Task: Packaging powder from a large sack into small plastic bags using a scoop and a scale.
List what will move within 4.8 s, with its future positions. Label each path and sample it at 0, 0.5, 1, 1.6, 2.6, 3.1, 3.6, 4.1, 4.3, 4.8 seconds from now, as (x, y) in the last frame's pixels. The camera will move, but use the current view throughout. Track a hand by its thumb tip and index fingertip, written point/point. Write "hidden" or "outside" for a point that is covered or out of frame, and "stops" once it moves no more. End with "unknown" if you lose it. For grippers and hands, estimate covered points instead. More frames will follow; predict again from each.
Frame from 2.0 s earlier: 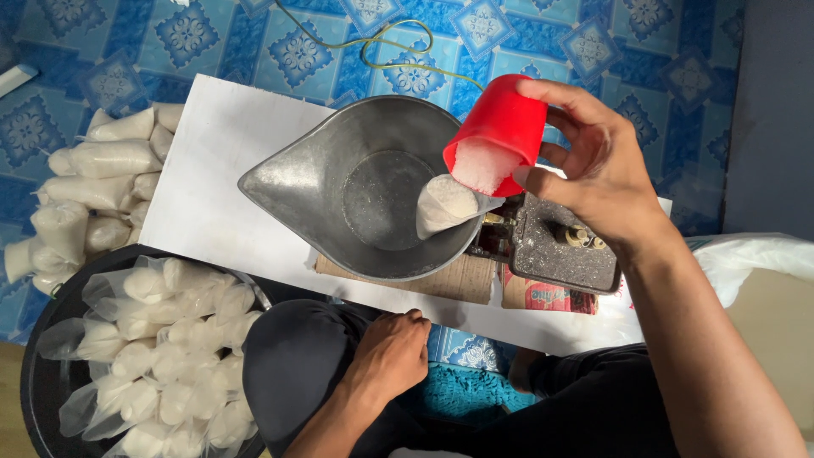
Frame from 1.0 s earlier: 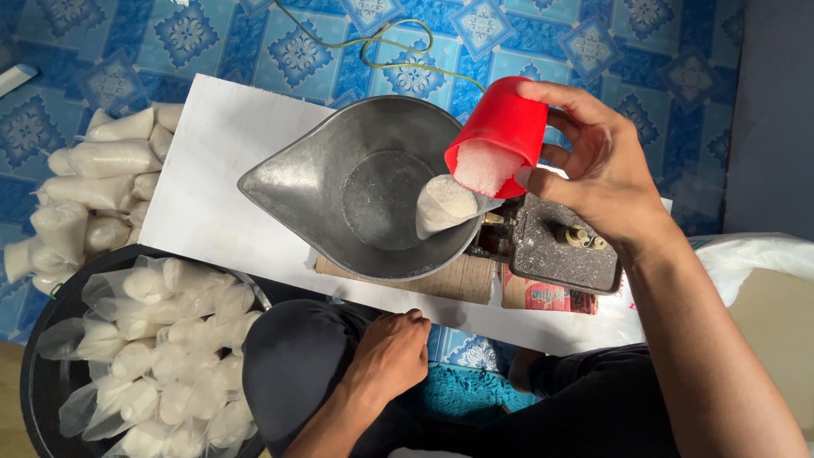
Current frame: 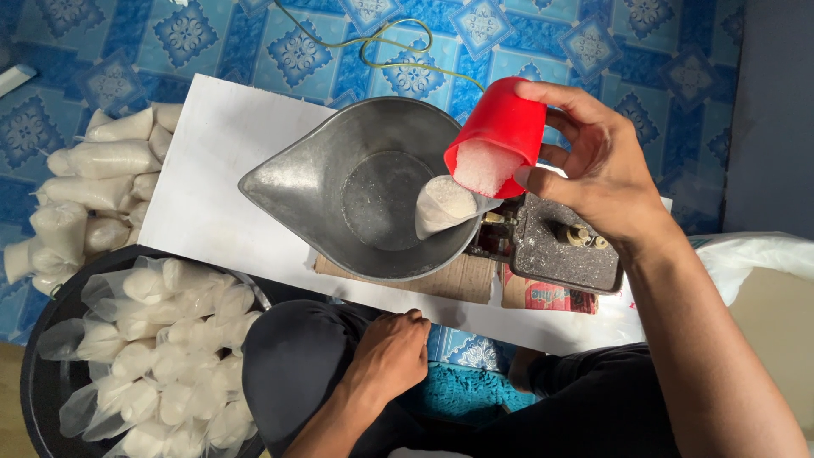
red plastic scoop cup: (495, 137) (494, 140) (493, 142) (512, 141) outside (792, 349) (765, 352) stops
left hand: (415, 341)/(417, 346) (413, 343)/(416, 347) (413, 342)/(416, 346) (415, 339)/(416, 344) (395, 322)/(396, 326) (395, 311)/(399, 327) (460, 310)/(453, 311) (457, 323)/(475, 312) (478, 334)/(459, 335) (456, 260)/(455, 214)
right hand: (516, 176)/(523, 95) (517, 175)/(520, 95) (517, 173)/(519, 96) (549, 121)/(524, 113) outside (804, 349)/(760, 349) (801, 350)/(785, 366) outside/(795, 278) (713, 223)/(723, 248) (488, 202)/(484, 175)

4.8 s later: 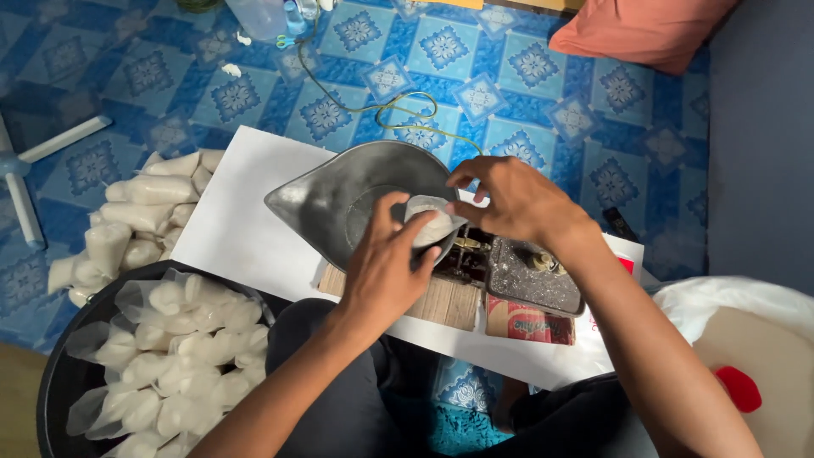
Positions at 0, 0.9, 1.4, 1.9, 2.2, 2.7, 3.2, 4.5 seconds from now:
small clear bag of powder: (430, 221) (426, 211) (403, 206) (383, 203) (373, 201) (379, 209) (384, 204) (366, 186)
left hand: (432, 251)/(432, 216) (409, 223)/(400, 227) (374, 194)/(368, 207) (340, 184)/(343, 184) (326, 179)/(328, 178) (332, 188)/(331, 183) (342, 190)/(340, 183) (307, 188)/(292, 159)
right hand: (457, 206)/(456, 189) (442, 178)/(436, 179) (427, 180)/(414, 189) (402, 191)/(397, 192) (400, 187)/(385, 189) (397, 192)/(381, 182) (401, 180)/(387, 182) (367, 158)/(362, 160)

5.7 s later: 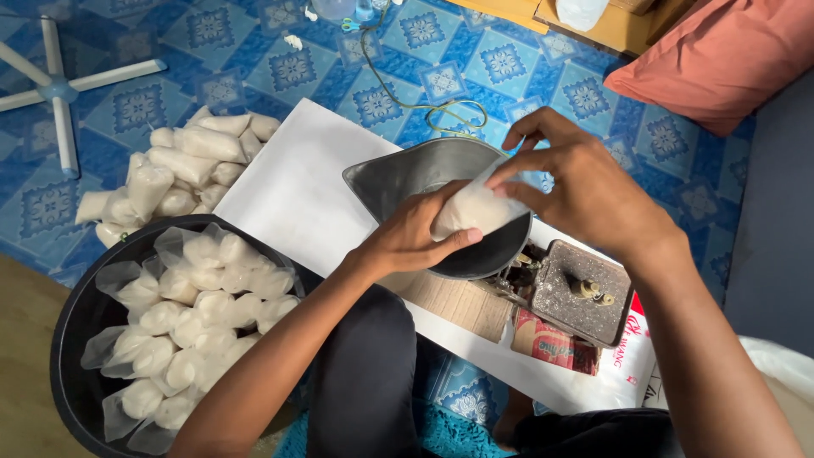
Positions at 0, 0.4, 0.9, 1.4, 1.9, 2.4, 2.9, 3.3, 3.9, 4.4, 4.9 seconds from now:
small clear bag of powder: (476, 209) (472, 207) (468, 211) (466, 212) (472, 211) (476, 207) (484, 195) (478, 195) (471, 196) (446, 192) (190, 285)
left hand: (480, 234)/(481, 185) (476, 232)/(476, 200) (473, 226)/(474, 205) (472, 222)/(476, 199) (475, 228)/(480, 195) (474, 225)/(476, 198) (483, 211)/(484, 184) (479, 211)/(478, 170) (460, 180)/(461, 176) (418, 177)/(426, 179) (154, 284)/(151, 286)
right hand: (501, 191)/(489, 190) (497, 213)/(476, 213) (494, 223)/(476, 212) (492, 227)/(477, 215) (499, 212)/(489, 206) (686, 174)/(682, 168) (533, 180)/(528, 174) (527, 165)/(519, 168) (528, 172)/(518, 172) (498, 167)/(478, 171) (234, 239)/(236, 245)

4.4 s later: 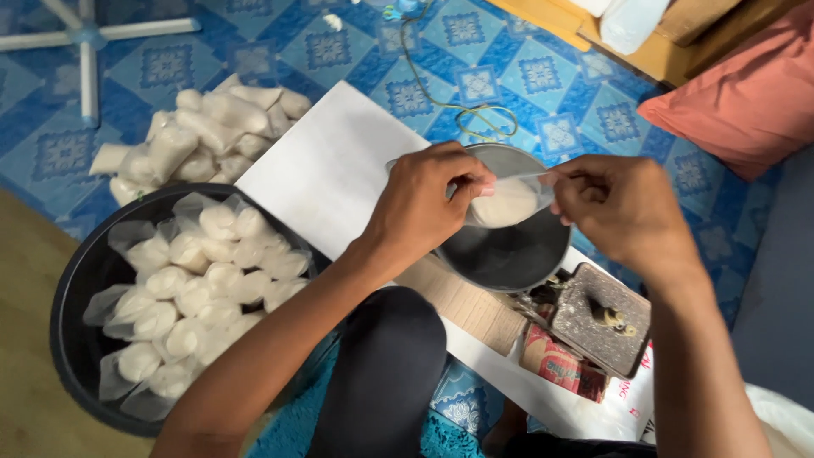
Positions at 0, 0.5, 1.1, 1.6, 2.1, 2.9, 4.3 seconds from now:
small clear bag of powder: (506, 201) (243, 259) (202, 250) (255, 234) (274, 234) (268, 229) (255, 234)
left hand: (481, 182)/(490, 185) (200, 256)/(196, 257) (174, 237)/(171, 240) (242, 215)/(241, 218) (259, 220)/(261, 222) (253, 225)/(254, 220) (239, 246)/(233, 224)
right hand: (566, 183)/(541, 184) (285, 219)/(283, 225) (233, 244)/(233, 245) (276, 238)/(283, 235) (296, 224)/(301, 223) (289, 213)/(290, 216) (276, 228)/(283, 221)

